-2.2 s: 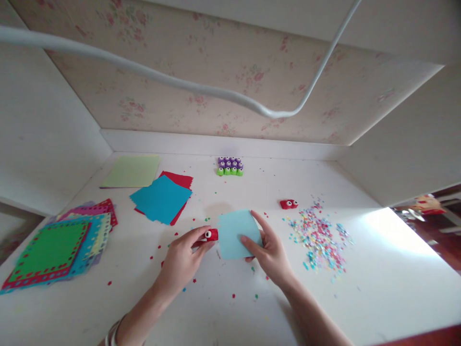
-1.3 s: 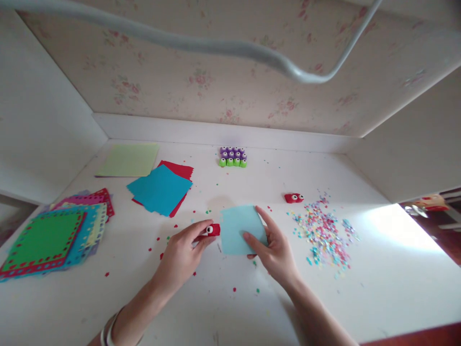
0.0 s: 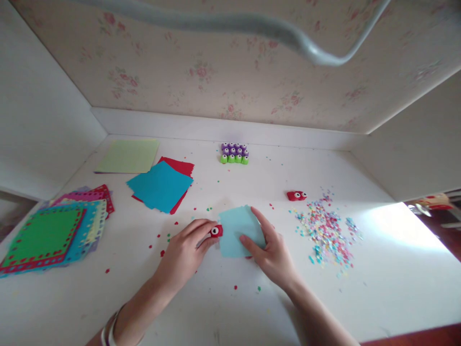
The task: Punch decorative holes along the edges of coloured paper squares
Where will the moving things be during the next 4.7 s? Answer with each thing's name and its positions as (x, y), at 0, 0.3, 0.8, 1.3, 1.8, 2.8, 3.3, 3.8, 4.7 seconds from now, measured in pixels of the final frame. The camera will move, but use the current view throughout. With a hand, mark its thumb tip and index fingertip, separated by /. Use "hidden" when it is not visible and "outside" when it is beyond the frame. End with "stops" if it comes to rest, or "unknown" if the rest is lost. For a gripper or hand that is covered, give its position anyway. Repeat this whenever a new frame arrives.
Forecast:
red craft punch: (217, 231) (216, 234) (218, 233) (218, 233) (218, 235) (217, 235) (221, 240) (210, 244) (263, 236)
left hand: (215, 237)/(219, 224) (218, 242)/(219, 226) (214, 239)/(219, 229) (215, 239)/(219, 229) (215, 240)/(219, 230) (224, 232)/(224, 234) (226, 233)/(217, 237) (210, 232)/(209, 236) (237, 261)/(241, 247)
right hand: (243, 236)/(249, 210) (243, 240)/(241, 220) (237, 244)/(233, 225) (237, 244)/(232, 225) (237, 244)/(232, 226) (237, 247)/(233, 228) (237, 250)/(234, 232) (237, 252)/(234, 232) (271, 242)/(268, 228)

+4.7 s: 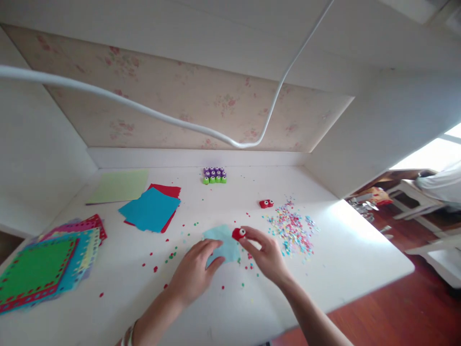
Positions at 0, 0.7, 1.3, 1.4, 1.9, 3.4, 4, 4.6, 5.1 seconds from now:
light blue paper square: (222, 243) (222, 243) (222, 243) (222, 243) (222, 243) (224, 230) stops
red craft punch: (238, 234) (275, 202) stops
green craft punch: (224, 180) (224, 180) (223, 179) (224, 180) (205, 231) (205, 237) stops
left hand: (221, 258)/(224, 246) (216, 262)/(224, 262) (211, 259)/(219, 257) (210, 259)/(218, 256) (199, 245)/(206, 239) (203, 241)/(204, 230) stops
right hand: (245, 237)/(242, 228) (277, 203)/(275, 200) (225, 185)/(222, 177) (223, 184)/(220, 178) (208, 233)/(203, 223) (226, 226)/(229, 211) stops

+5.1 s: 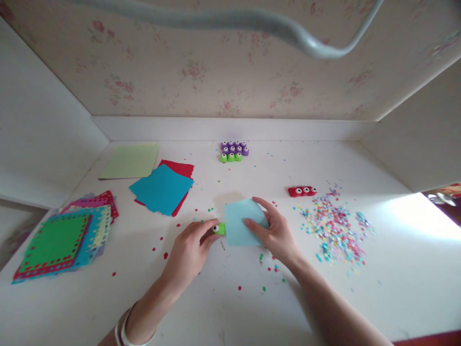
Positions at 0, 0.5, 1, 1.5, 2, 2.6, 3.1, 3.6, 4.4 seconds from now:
green craft punch: (220, 229) (222, 230) (222, 231) (222, 231) (221, 231) (224, 233) (224, 237) (198, 234) (307, 188)
left hand: (216, 235)/(219, 222) (218, 236)/(221, 223) (219, 238)/(221, 226) (218, 237)/(221, 225) (220, 236)/(219, 222) (226, 226)/(225, 231) (228, 228)/(222, 236) (200, 239)/(201, 228) (224, 240)/(227, 228)
right hand: (247, 220)/(252, 200) (243, 224)/(248, 201) (239, 236)/(234, 217) (239, 236)/(234, 218) (238, 238)/(234, 220) (238, 242)/(235, 223) (239, 245)/(237, 227) (239, 244)/(237, 225) (309, 193)/(306, 186)

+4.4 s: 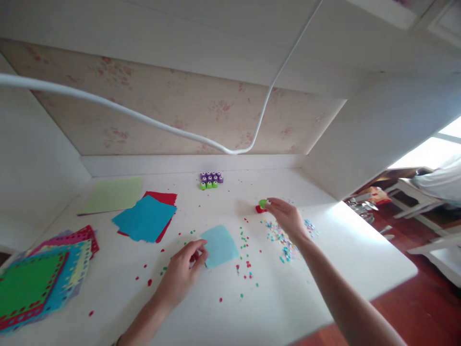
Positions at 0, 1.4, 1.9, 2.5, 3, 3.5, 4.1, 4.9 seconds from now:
light blue paper square: (220, 246) (220, 246) (220, 246) (227, 235) (224, 234) (224, 235) (221, 240) (219, 242)
green craft punch: (215, 185) (216, 188) (200, 243) (201, 244) (203, 246) (205, 247) stops
left hand: (206, 253)/(207, 244) (204, 259)/(212, 259) (196, 251)/(198, 235) (197, 248)/(200, 238) (200, 250)/(201, 240) (200, 251)/(202, 240) (205, 256)/(207, 243) (202, 254)/(206, 242)
right hand: (265, 207)/(264, 203) (216, 192)/(212, 189) (204, 244)/(197, 231) (228, 232)/(233, 218) (226, 234)/(229, 223) (226, 236)/(229, 224) (227, 241)/(225, 225) (225, 249)/(219, 236)

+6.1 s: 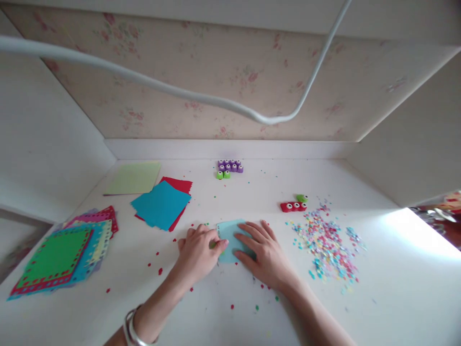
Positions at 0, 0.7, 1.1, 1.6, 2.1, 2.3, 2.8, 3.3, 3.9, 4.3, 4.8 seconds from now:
light blue paper square: (233, 240) (233, 240) (233, 240) (233, 240) (233, 240) (233, 240) (233, 240) (233, 240) (233, 240) (237, 242) (243, 234)
green craft punch: (216, 245) (214, 258) (201, 250) (227, 256) (305, 194) (303, 195) (303, 197) stops
green craft punch: (227, 175) (227, 175) (227, 175) (227, 175) (227, 175) (227, 175) (227, 175) (226, 175) (207, 241) (211, 242) (214, 243)
left hand: (224, 241)/(218, 248) (218, 244)/(214, 250) (196, 255)/(201, 243) (221, 267)/(226, 245) (220, 270)/(227, 261) (220, 269)/(227, 261) (219, 271)/(227, 263) (214, 266)/(223, 268) (203, 250)/(209, 238) (210, 248)/(213, 236) (212, 249)/(214, 237)
right hand: (239, 253)/(234, 237) (238, 257)/(235, 241) (237, 256)/(235, 239) (231, 260)/(226, 251) (297, 192)/(298, 191) (296, 194)/(296, 192) (285, 190)/(286, 186) (223, 180)/(222, 174) (211, 246)/(202, 225) (238, 245)/(237, 227) (246, 235)/(244, 224)

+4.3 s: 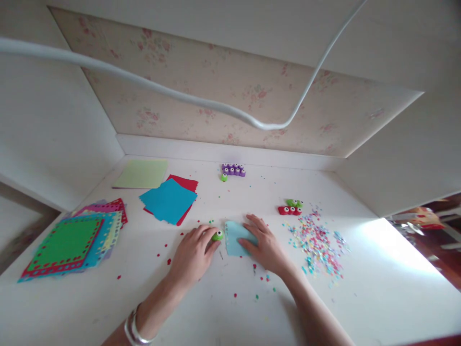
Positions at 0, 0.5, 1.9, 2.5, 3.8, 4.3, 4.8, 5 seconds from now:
light blue paper square: (240, 238) (247, 230) (237, 236) stops
green craft punch: (218, 236) (220, 237) (227, 246) (227, 245) (222, 244) (222, 252) (213, 243) (236, 247)
left hand: (218, 241)/(221, 230) (219, 242)/(221, 231) (225, 251)/(228, 241) (224, 250)/(226, 242) (233, 242)/(228, 247) (227, 240)/(226, 243) (216, 247)/(218, 232) (234, 248)/(235, 226)
right hand: (242, 240)/(241, 224) (251, 230)/(248, 221) (245, 244)/(238, 232) (242, 245)/(236, 233) (242, 247)/(237, 236) (242, 249)/(237, 238) (244, 247)/(239, 232) (244, 250)/(236, 235)

